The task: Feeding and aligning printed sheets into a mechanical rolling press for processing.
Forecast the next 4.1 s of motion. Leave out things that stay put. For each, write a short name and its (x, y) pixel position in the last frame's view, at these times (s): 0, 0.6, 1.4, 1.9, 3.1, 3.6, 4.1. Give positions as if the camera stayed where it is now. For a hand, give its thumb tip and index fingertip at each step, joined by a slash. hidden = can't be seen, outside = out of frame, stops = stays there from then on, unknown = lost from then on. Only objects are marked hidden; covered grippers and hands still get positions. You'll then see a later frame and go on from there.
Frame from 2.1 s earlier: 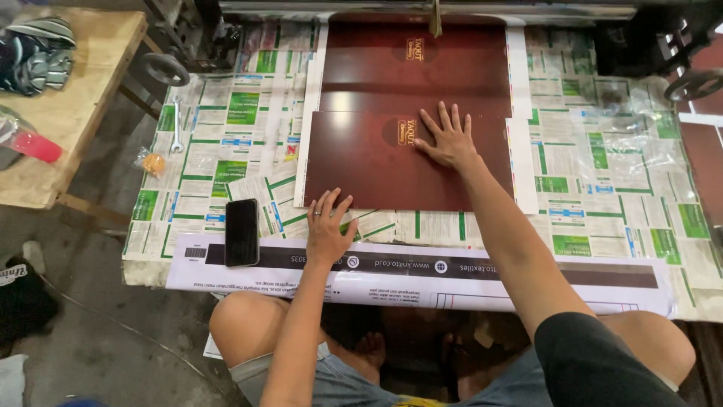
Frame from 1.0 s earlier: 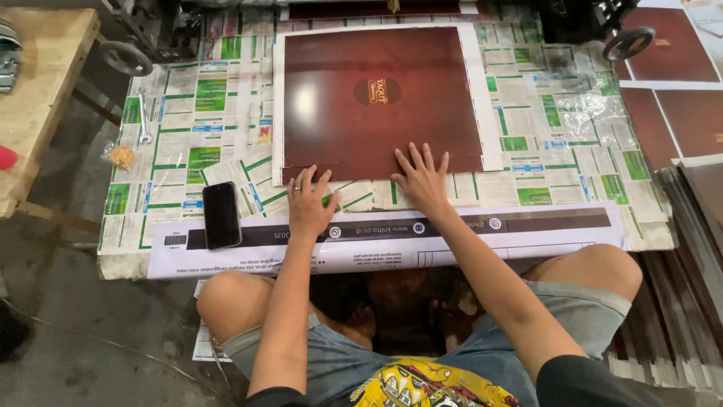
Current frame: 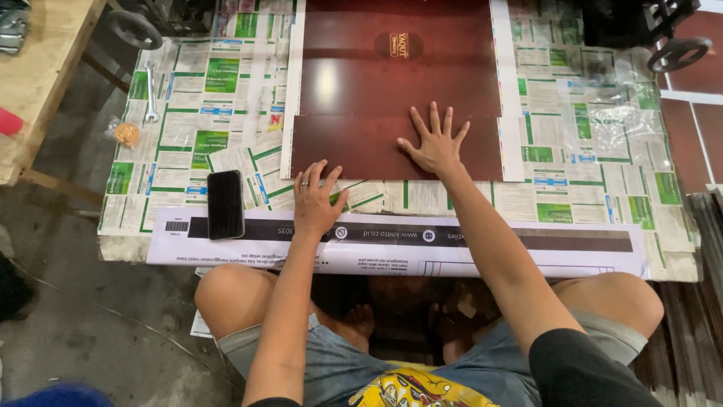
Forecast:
maroon printed sheet: (395, 147) (395, 147) (404, 96) (396, 96) (405, 22) stops
left hand: (345, 191)/(339, 168) (347, 190)/(340, 167) (350, 202)/(344, 178) (347, 199)/(337, 182) (347, 203)/(339, 186) (184, 48)/(160, 45) (124, 26)/(86, 38)
right hand: (398, 142)/(413, 108) (394, 118)/(412, 86) (416, 142)/(414, 131) (397, 185)/(406, 154) (395, 125)/(409, 94) (388, 121)/(401, 87) (381, 114)/(396, 80)

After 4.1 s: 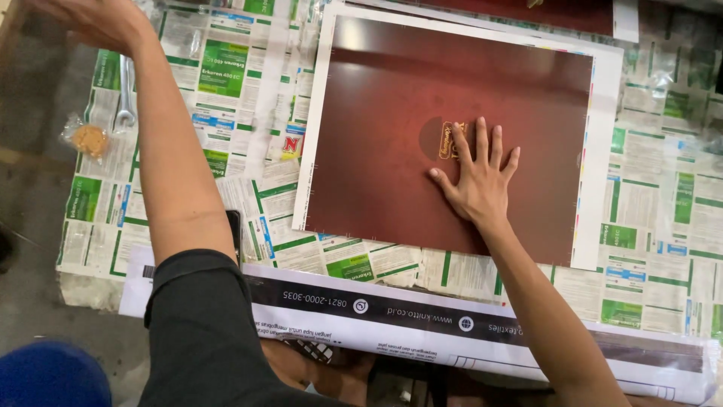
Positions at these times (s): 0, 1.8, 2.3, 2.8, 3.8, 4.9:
maroon printed sheet: (450, 141) (450, 141) (450, 141) (450, 141) (450, 141) (493, 164)
left hand: outside outside (488, 164)/(487, 130) (486, 156)/(486, 120) (485, 156)/(486, 119) (480, 191)/(473, 172)
right hand: (428, 172)/(457, 125) (433, 173)/(464, 127) (720, 140)/outside outside outside (471, 260)/(485, 219)

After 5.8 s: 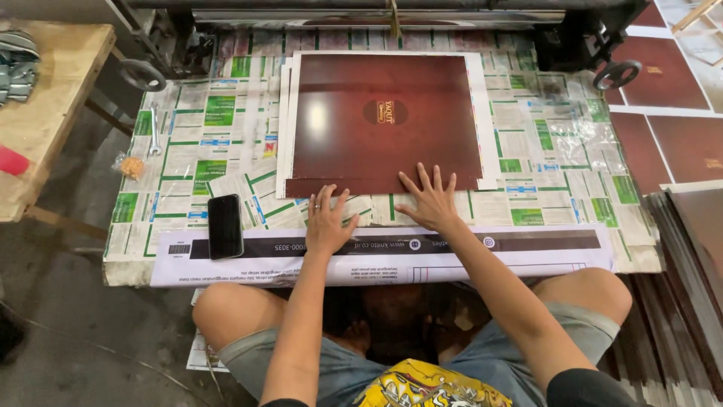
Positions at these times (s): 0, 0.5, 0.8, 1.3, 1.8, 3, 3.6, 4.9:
maroon printed sheet: (385, 115) (386, 82) (387, 54) (387, 54) (387, 54) hidden hidden hidden
maroon printed sheet: (382, 187) (382, 187) (382, 187) (382, 187) (387, 134) (386, 107) (385, 64) (385, 64)
maroon printed sheet: hidden hidden hidden hidden hidden (384, 181) (384, 181) (379, 125)
left hand: (357, 217)/(345, 192) (357, 219)/(347, 191) (356, 219)/(348, 191) (354, 218)/(346, 190) (348, 215)/(335, 192) (321, 214)/(312, 199) stops
right hand: (395, 207)/(401, 173) (393, 174)/(400, 141) (392, 160)/(399, 127) (383, 165)/(391, 130) (414, 190)/(398, 175) (391, 188)/(402, 158) (392, 171)/(404, 141) (404, 167)/(393, 158)

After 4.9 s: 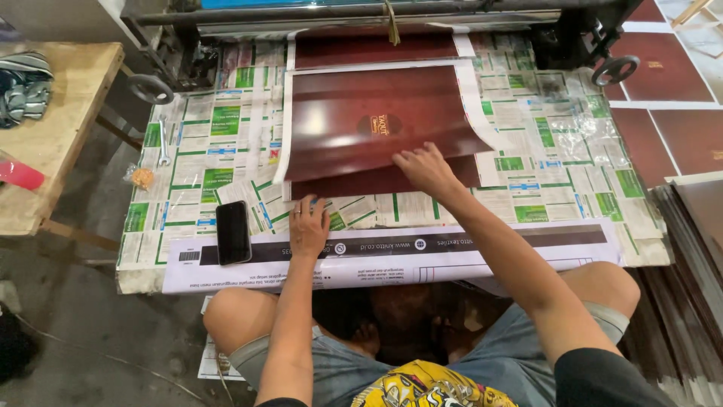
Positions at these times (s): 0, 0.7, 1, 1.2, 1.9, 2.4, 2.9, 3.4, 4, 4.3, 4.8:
maroon printed sheet: (382, 122) (377, 118) (377, 105) (380, 97) (375, 49) (375, 49) (375, 49) hidden hidden hidden hidden
maroon printed sheet: (373, 183) (373, 183) (373, 183) (373, 183) (373, 183) (373, 183) (380, 123) (376, 119) (378, 99) (377, 94) (377, 88)
right hand: (408, 165)/(397, 156) (387, 205)/(395, 177) (385, 194)/(394, 165) (386, 185)/(396, 157) (383, 148)/(393, 121) (386, 194)/(395, 155) (406, 175)/(401, 160) (391, 202)/(397, 175) (383, 182)/(395, 154) (383, 176)/(394, 147) (381, 169)/(393, 140)

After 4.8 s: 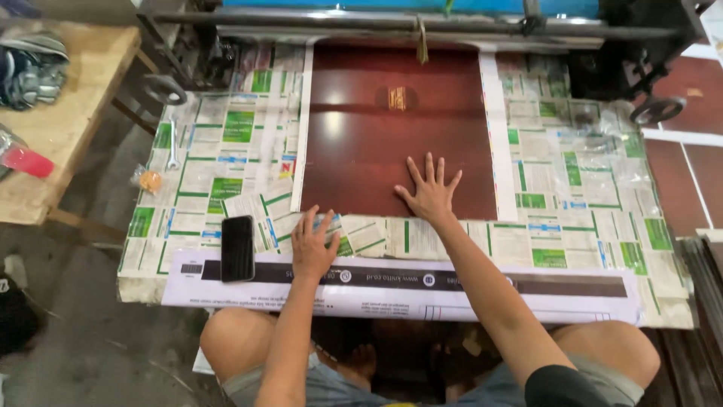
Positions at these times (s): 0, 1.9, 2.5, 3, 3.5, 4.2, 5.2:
maroon printed sheet: (395, 190) (395, 190) (395, 190) (380, 136) (396, 144) (394, 138) (394, 110)
left hand: (336, 233)/(330, 211) outside (394, 49)/(410, 4) (333, 205)/(332, 178) (345, 199)/(346, 183) (372, 190)/(366, 169) (364, 236)/(357, 207)
right hand: (395, 186)/(410, 157) (478, 271)/(482, 237) (554, 268)/(593, 213) unknown

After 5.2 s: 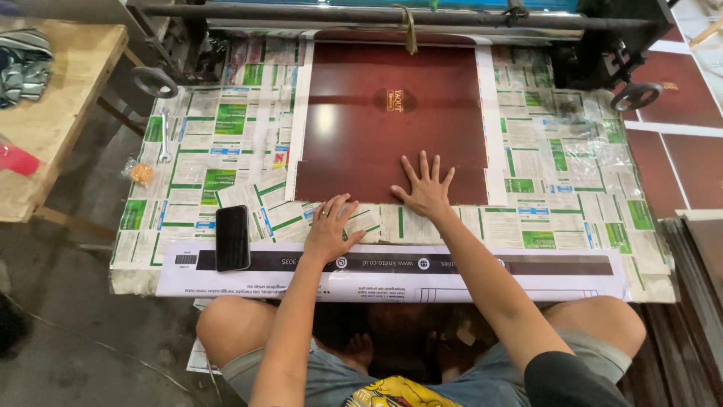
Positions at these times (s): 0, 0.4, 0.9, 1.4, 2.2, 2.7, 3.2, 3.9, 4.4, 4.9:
maroon printed sheet: (394, 104) (389, 60) (389, 60) (389, 60) hidden hidden hidden hidden hidden hidden
maroon printed sheet: (390, 184) (390, 184) (390, 184) (390, 131) (391, 124) (391, 115) (389, 87) (383, 58) (383, 58) hidden
maroon printed sheet: hidden hidden hidden (383, 189) (383, 189) (383, 189) (383, 189) (383, 189) (389, 129) (387, 128)
right hand: (391, 188)/(404, 157) (386, 161)/(399, 129) (384, 210)/(391, 175) (402, 190)/(398, 172) (405, 185)/(398, 174) (388, 200)/(396, 170) (391, 180)/(401, 145) (382, 205)/(391, 167) (410, 177)/(409, 169) (402, 203)/(402, 181)

